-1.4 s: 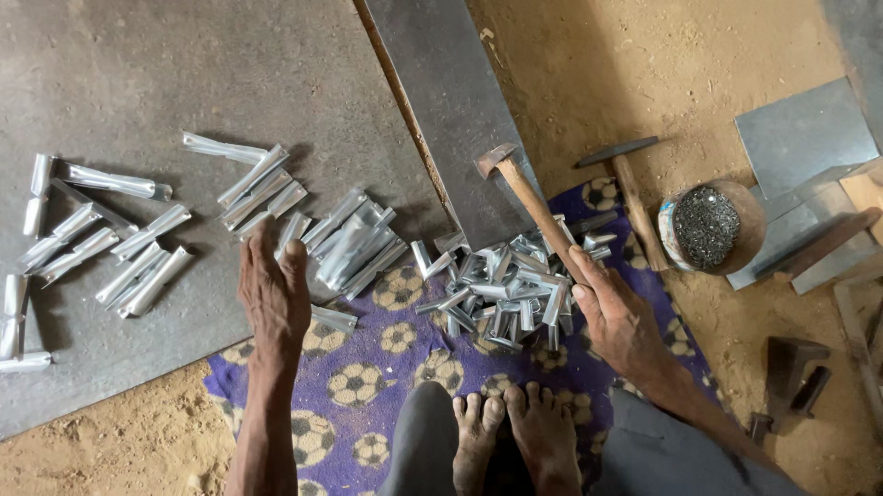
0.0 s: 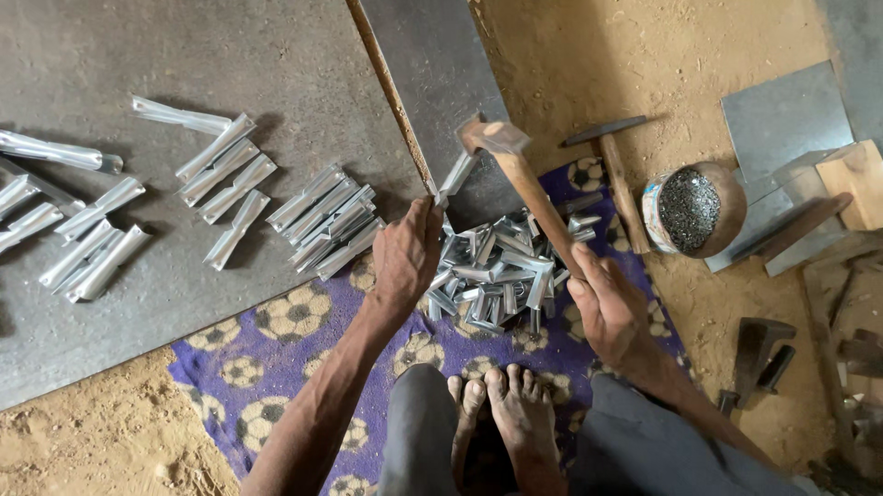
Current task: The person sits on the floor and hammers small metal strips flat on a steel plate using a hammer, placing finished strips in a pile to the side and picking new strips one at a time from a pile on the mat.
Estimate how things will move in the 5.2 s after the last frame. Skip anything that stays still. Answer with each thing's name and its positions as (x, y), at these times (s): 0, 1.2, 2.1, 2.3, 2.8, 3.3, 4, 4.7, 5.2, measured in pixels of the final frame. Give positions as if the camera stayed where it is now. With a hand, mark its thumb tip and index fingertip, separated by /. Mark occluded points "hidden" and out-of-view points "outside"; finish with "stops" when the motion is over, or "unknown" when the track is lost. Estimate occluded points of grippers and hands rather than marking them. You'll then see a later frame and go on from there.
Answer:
wooden-handled hammer: (535, 200) (538, 199) (532, 212) (526, 209) (514, 190) (514, 190) (514, 190) (490, 187) (548, 207)
shiny folded metal strip: (454, 179) (454, 179) (441, 182) (427, 169) (459, 275) (471, 301) (489, 256) (418, 175) (451, 174)
left hand: (437, 207)/(434, 207) (443, 209)/(435, 209) (429, 208)/(441, 231) (408, 210)/(407, 231) (441, 272)/(436, 254) (455, 305)/(453, 276) (490, 280)/(462, 227) (405, 186)/(409, 216) (443, 180)/(436, 215)
right hand: (574, 280)/(578, 244) (581, 279)/(584, 242) (578, 285)/(576, 250) (559, 255)/(550, 223) (469, 288)/(470, 278) (472, 311)/(469, 290) (498, 266)/(503, 227) (508, 252)/(505, 217) (591, 293)/(603, 249)

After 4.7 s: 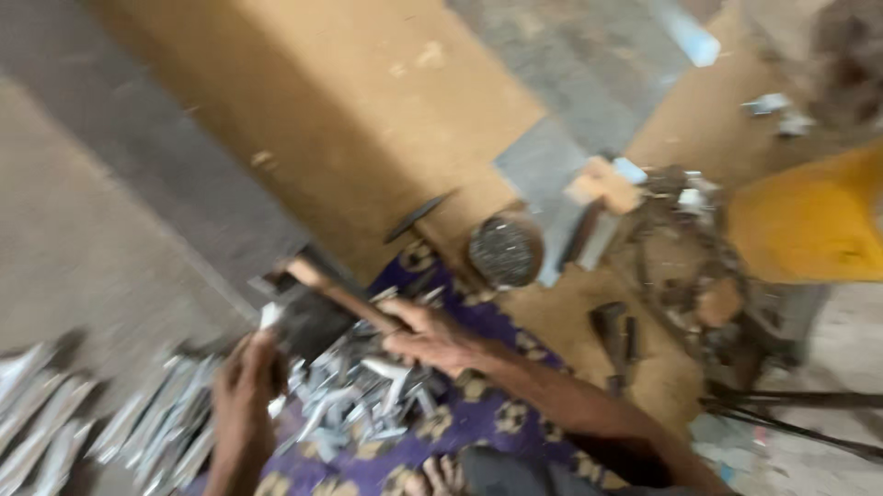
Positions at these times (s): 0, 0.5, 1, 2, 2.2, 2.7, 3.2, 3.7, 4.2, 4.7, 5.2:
wooden-handled hammer: (345, 298) (389, 302) (374, 307) (390, 292) (358, 309) (394, 293) (401, 307) (388, 308) (350, 290) (367, 275) (374, 284)
shiny folded metal strip: (269, 318) (302, 303) (297, 310) (305, 294) (303, 298) (305, 295) (287, 290) (297, 294) (302, 291) (365, 319) hidden
shiny folded metal strip: (131, 413) (131, 413) (131, 413) (131, 413) (131, 413) (131, 413) (131, 413) (131, 413) (131, 413) (131, 413) (150, 394)
left hand: (262, 332)/(280, 356) (295, 312)/(307, 343) (286, 323)/(305, 351) (313, 314)/(310, 343) (314, 310)/(307, 335) (310, 321)/(311, 332) (273, 316)/(300, 320) (283, 309)/(279, 352) (287, 311)/(285, 351) (330, 339)/(334, 360) (148, 385)/(145, 413)
right hand: (389, 346)/(375, 314) (465, 352)/(452, 314) (448, 351)/(429, 319) (454, 348)/(443, 315) (428, 339)/(407, 309) (453, 344)/(438, 310) (453, 354)/(442, 320) (454, 351)/(442, 324) (426, 333)/(405, 301) (430, 320)/(411, 284) (438, 333)/(421, 296)

